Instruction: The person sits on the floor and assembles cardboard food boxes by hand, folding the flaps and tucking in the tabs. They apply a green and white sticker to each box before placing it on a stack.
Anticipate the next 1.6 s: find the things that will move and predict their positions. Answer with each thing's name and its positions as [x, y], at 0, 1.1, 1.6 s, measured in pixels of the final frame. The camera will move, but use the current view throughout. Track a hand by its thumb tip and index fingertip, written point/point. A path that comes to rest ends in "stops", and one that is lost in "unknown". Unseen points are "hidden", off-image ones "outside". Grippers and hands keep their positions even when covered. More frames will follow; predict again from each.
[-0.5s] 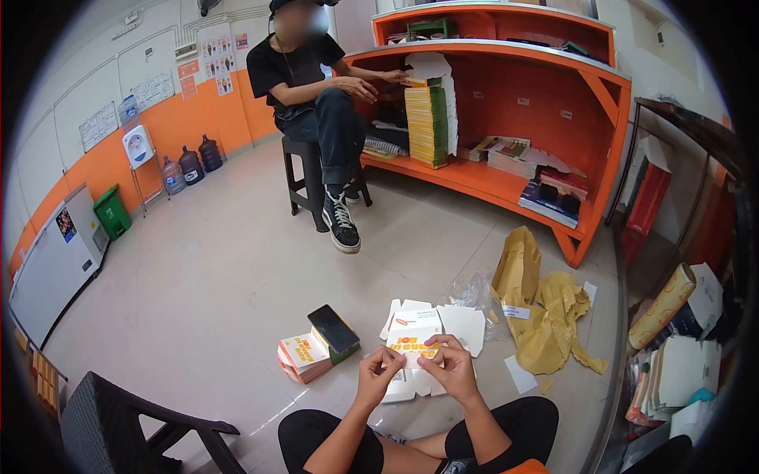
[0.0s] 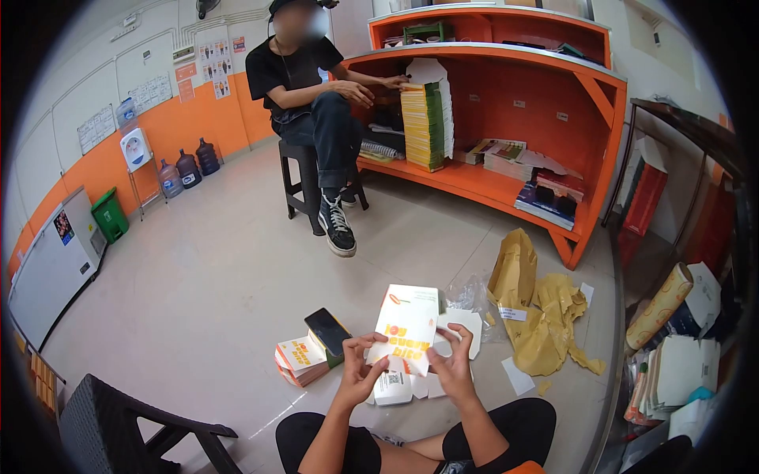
white and yellow printed cardboard food box: [406, 328] [430, 364] [418, 374]
left hand: [390, 361]/[371, 345] [410, 401]/[410, 406] [408, 374]/[393, 338]
right hand: [428, 352]/[448, 330] [464, 335]/[447, 327] [447, 345]/[437, 334]

